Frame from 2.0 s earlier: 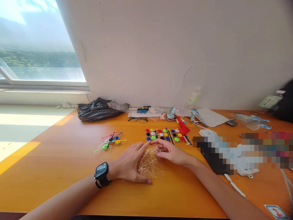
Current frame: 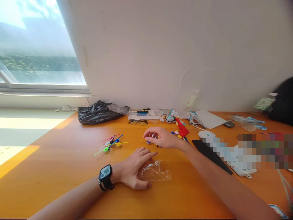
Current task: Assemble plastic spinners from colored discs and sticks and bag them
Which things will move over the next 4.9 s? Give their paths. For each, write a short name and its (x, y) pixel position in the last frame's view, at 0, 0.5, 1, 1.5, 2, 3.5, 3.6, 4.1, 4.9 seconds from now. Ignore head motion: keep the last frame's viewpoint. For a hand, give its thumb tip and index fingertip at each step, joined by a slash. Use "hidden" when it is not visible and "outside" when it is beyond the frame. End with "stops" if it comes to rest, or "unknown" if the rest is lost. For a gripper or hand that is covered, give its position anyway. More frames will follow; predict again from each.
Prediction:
clear plastic bag: (154, 171) (147, 170) (148, 166) (150, 162) (144, 156) (147, 151) (148, 158) (158, 187) (153, 176)
red and white spinners: (109, 141) (105, 141) (107, 139) (116, 124) (155, 132) (146, 162) (145, 167) (136, 195) (139, 185)
left hand: (151, 189)/(159, 155) (148, 183)/(160, 159) unknown
right hand: (147, 139)/(145, 139) (108, 143)/(110, 142) (109, 143)/(110, 142) (113, 122)/(117, 122) (158, 127)/(159, 130) (155, 141)/(157, 144) (158, 138)/(157, 140) (122, 149)/(123, 138) (121, 147)/(123, 145)

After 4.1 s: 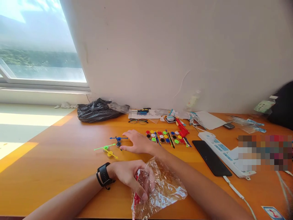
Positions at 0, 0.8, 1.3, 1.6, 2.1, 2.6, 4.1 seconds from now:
clear plastic bag: (158, 188) (154, 176) (146, 154) (142, 144) (141, 145) (143, 149) (147, 141)
red and white spinners: (137, 196) (140, 187) (145, 165) (143, 157) (143, 155) (144, 159) (147, 145)
blue and black spinners: (119, 142) (118, 142) (137, 116) (154, 110) (148, 122) (148, 131) (147, 135)
left hand: (145, 208)/(154, 193) (147, 197)/(153, 184) (152, 162)/(150, 155) (150, 152)/(147, 145) (150, 150)/(146, 144) (152, 153)/(147, 147) (149, 151)/(149, 139)
right hand: (121, 148)/(123, 137) (121, 146)/(123, 145) (140, 116)/(141, 117) (156, 108)/(155, 106) (151, 120)/(148, 121) (150, 129)/(146, 130) (151, 130)/(147, 134)

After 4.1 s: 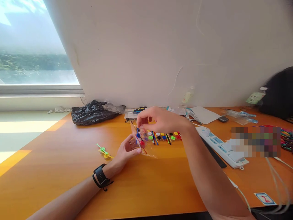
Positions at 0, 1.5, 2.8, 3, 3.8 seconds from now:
clear plastic bag: (141, 139) (135, 142) (141, 142) (140, 137) (138, 143)
red and white spinners: (142, 144) (138, 150) (143, 150) (143, 150) (141, 148)
blue and black spinners: (138, 134) (136, 142) (141, 143) (142, 139) (138, 141)
green and yellow spinners: (105, 153) (105, 153) (100, 149) (98, 138) (131, 124)
left hand: (144, 149)/(144, 137) (148, 151)/(144, 144) (145, 153)/(144, 143) (145, 153)/(145, 148) (147, 146)/(147, 142)
right hand: (144, 129)/(141, 132) (143, 135)/(141, 136) (100, 154)/(101, 153) (94, 139)/(99, 138) (131, 126)/(132, 123)

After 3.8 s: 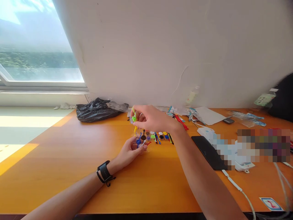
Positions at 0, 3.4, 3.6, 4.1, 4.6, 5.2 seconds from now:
clear plastic bag: (141, 141) (144, 145) (144, 145) (146, 151) (149, 156) (146, 154)
red and white spinners: (144, 146) (143, 153) (143, 153) (144, 158) (149, 164) (144, 162)
blue and black spinners: (141, 139) (146, 147) (145, 147) (148, 152) (150, 155) (147, 154)
green and yellow spinners: (135, 122) (145, 141) (144, 141) (145, 148) (146, 154) (143, 152)
left hand: (150, 144)/(150, 141) (137, 136)/(150, 138) (138, 137)/(151, 137) (145, 141)/(148, 145) (144, 140)/(143, 146) (141, 137)/(141, 139)
right hand: (135, 124)/(135, 121) (150, 125)/(154, 122) (155, 134)/(155, 130) (156, 137)/(155, 140) stops

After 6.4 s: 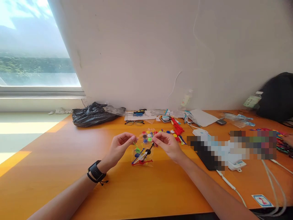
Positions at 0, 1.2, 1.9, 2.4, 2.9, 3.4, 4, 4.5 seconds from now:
clear plastic bag: (142, 152) (145, 158) (147, 161) (147, 159) (145, 162) (144, 160) (147, 163) (144, 164)
red and white spinners: (141, 159) (145, 167) (145, 170) (147, 166) (144, 169) (143, 167) (145, 170) (143, 170)
blue and black spinners: (143, 153) (145, 159) (146, 162) (147, 159) (145, 161) (144, 160) (146, 162) (144, 163)
green and yellow spinners: (139, 152) (142, 159) (142, 161) (144, 159) (142, 160) stops
left hand: (137, 138)/(135, 140) (139, 143)/(137, 142) (140, 144)/(139, 140) (137, 143)/(138, 144) (140, 145)/(140, 145) (141, 145)/(140, 147) (143, 147)/(140, 151) (143, 146)/(139, 151)
right hand: (153, 139)/(153, 141) (156, 138)/(150, 135) (151, 141)/(149, 141) (154, 141)/(152, 141) (150, 145)/(147, 144) (152, 145)/(147, 145) (149, 146)/(149, 151) (148, 149)/(148, 151)

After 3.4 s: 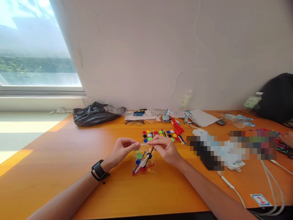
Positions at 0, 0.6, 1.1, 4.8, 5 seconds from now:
right hand: (152, 144)/(147, 145) (149, 145)/(149, 150) (148, 148)/(148, 150) (116, 173)/(119, 168) (149, 138)/(148, 141)

